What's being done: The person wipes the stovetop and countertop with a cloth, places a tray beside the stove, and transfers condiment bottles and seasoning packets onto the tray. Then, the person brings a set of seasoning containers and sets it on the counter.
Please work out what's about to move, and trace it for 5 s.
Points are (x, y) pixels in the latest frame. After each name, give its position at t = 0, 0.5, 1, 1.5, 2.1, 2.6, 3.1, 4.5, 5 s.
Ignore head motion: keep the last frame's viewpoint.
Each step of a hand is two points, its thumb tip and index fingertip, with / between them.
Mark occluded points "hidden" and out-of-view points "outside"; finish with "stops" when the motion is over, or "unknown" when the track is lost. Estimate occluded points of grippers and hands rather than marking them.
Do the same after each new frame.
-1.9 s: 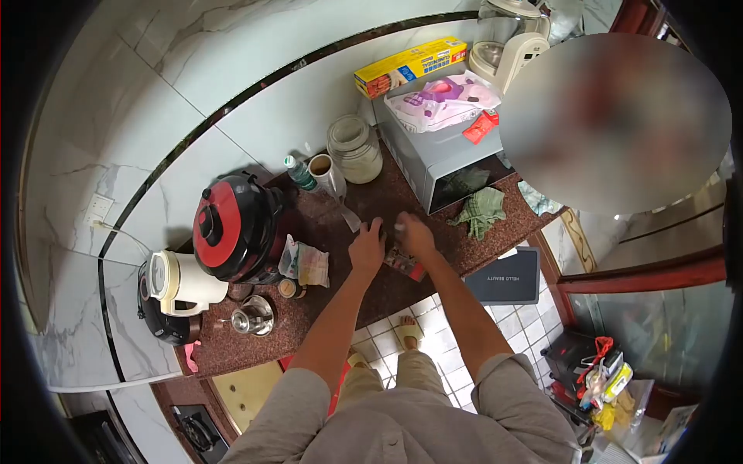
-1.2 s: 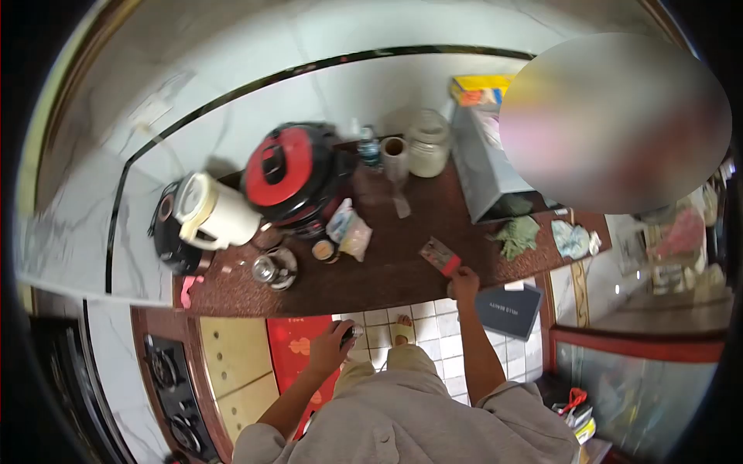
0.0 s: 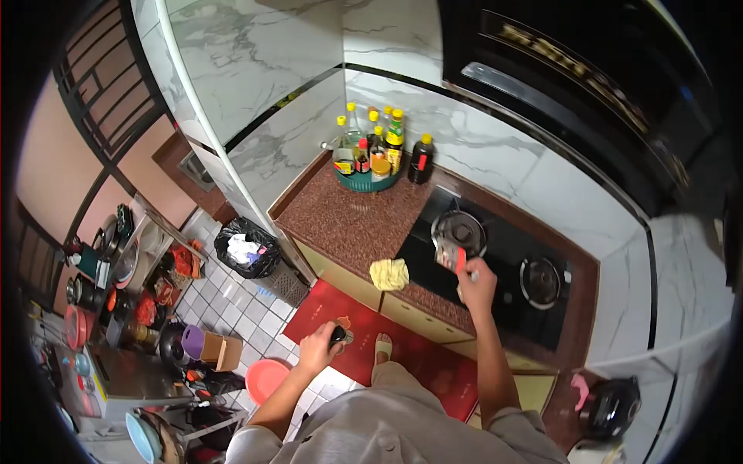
small black-capped spice bottle: (340, 336) (317, 232) (358, 156) (363, 169) (365, 168) (367, 169) (368, 172) hidden hidden
red seasoning packet: (450, 255) (393, 156) (388, 149) (389, 150) (391, 153) stops
small clear plastic seasoning bag: (462, 292) hidden hidden hidden (403, 179) (400, 178) (396, 177) hidden (401, 184)
left hand: (344, 344)/(337, 328) (320, 237)/(316, 219) (354, 162)/(359, 148) (361, 174)/(369, 161) (362, 175)/(367, 160) (363, 174)/(370, 157) (365, 176)/(372, 159) (388, 152)/(390, 149) (394, 154)/(394, 151)
right hand: (462, 268)/(468, 270) (400, 156)/(406, 157) (390, 151)/(395, 151) (396, 149)/(396, 148) (395, 156)/(401, 154) (394, 162)/(396, 161) (396, 168)/(402, 161) (395, 169)/(397, 170) (400, 170)/(409, 169)

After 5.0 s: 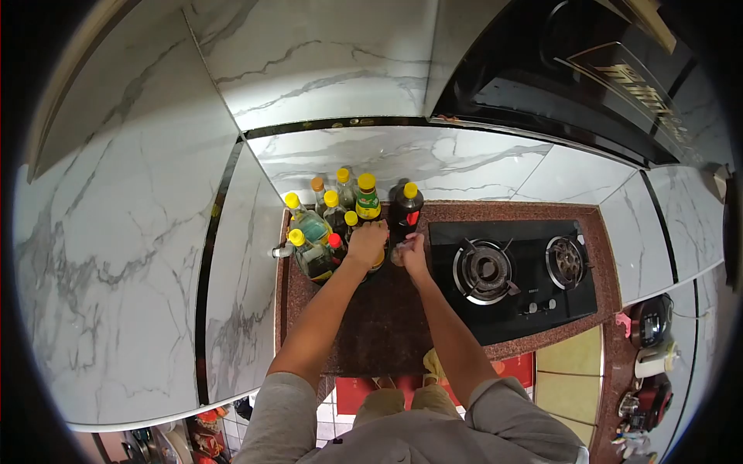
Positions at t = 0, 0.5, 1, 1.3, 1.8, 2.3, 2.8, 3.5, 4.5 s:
small clear plastic seasoning bag: (399, 254) (371, 245) stops
small jar with a tan lid: hidden hidden hidden hidden (624, 429) (624, 429) (624, 430) (616, 444) outside
white plastic seasoning bags: hidden hidden hidden hidden (627, 437) (627, 437) (627, 437) (625, 439) (592, 433)
left hand: (383, 235)/(380, 229) (343, 285)/(345, 276) (396, 363)/(400, 356) (447, 408)/(450, 409) (553, 459)/(552, 459) (607, 454)/(613, 451) (620, 436)/(630, 422) (612, 450)/(622, 436) outside
right hand: (395, 245)/(404, 237) (380, 250)/(382, 247) (422, 334)/(418, 331) (498, 420)/(495, 420) outside outside outside (624, 441)/(631, 433) (598, 433)/(601, 427)

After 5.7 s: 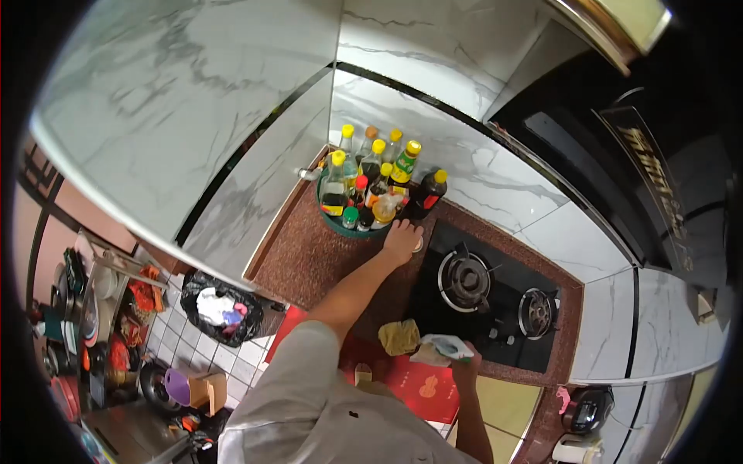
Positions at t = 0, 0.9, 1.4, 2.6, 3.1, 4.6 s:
small jar with a tan lid: (416, 242) (413, 213) (407, 215) hidden hidden hidden
white plastic seasoning bags: (442, 349) (418, 324) (387, 272) (302, 290) hidden hidden
left hand: (409, 251)/(416, 234) (416, 220)/(415, 210) (328, 303)/(325, 287) (205, 433)/(202, 430) (159, 384)/(159, 382) (176, 400)/(181, 401)
right hand: (451, 353)/(453, 346) (431, 334)/(436, 326) (401, 276)/(399, 271) (339, 295)/(336, 297) (157, 316)/(156, 313) (116, 301)/(118, 301)

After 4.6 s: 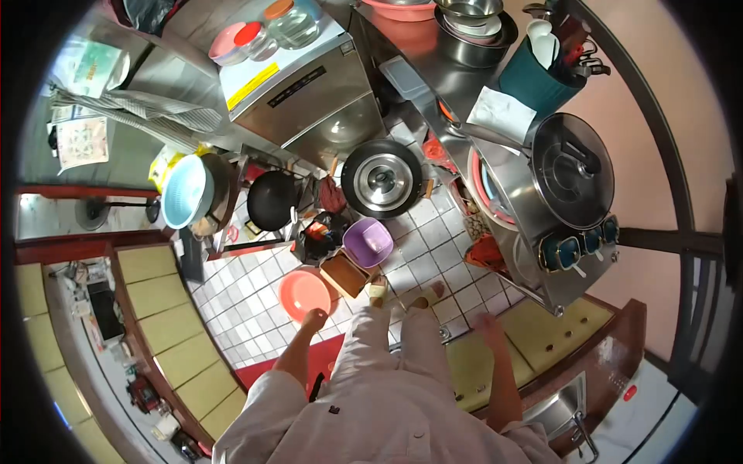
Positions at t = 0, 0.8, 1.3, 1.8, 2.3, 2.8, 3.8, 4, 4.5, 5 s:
set of three teal seasoning containers: (583, 244) (577, 242) (588, 240) (577, 254) (558, 264) (466, 308) (257, 420) (255, 438) outside outside
left hand: (328, 315)/(326, 315) (514, 263)/(512, 256) (534, 238)/(538, 240) (523, 243)/(531, 242) (504, 257)/(503, 254) (398, 322)/(405, 313) (280, 445)/(281, 438) (286, 457)/(287, 451) outside outside
right hand: (483, 318)/(481, 316) (615, 242)/(612, 238) (618, 210)/(602, 213) (609, 235)/(595, 234) (593, 238)/(582, 239) (523, 245)/(513, 244) (224, 376)/(235, 369) (220, 405)/(229, 398) (251, 462)/(256, 453) outside

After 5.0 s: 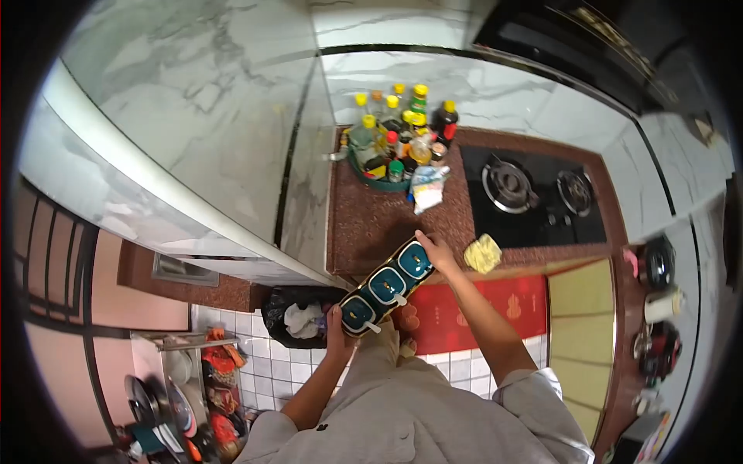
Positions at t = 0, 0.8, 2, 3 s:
set of three teal seasoning containers: (387, 284) (357, 251) (349, 225) (349, 224)
left hand: (334, 308)/(346, 304) (342, 291)/(345, 285) (332, 263)/(338, 261) (327, 266)/(340, 251)
right hand: (417, 233)/(421, 241) (340, 203)/(347, 207) (372, 204)/(366, 210) (380, 210)/(376, 213)

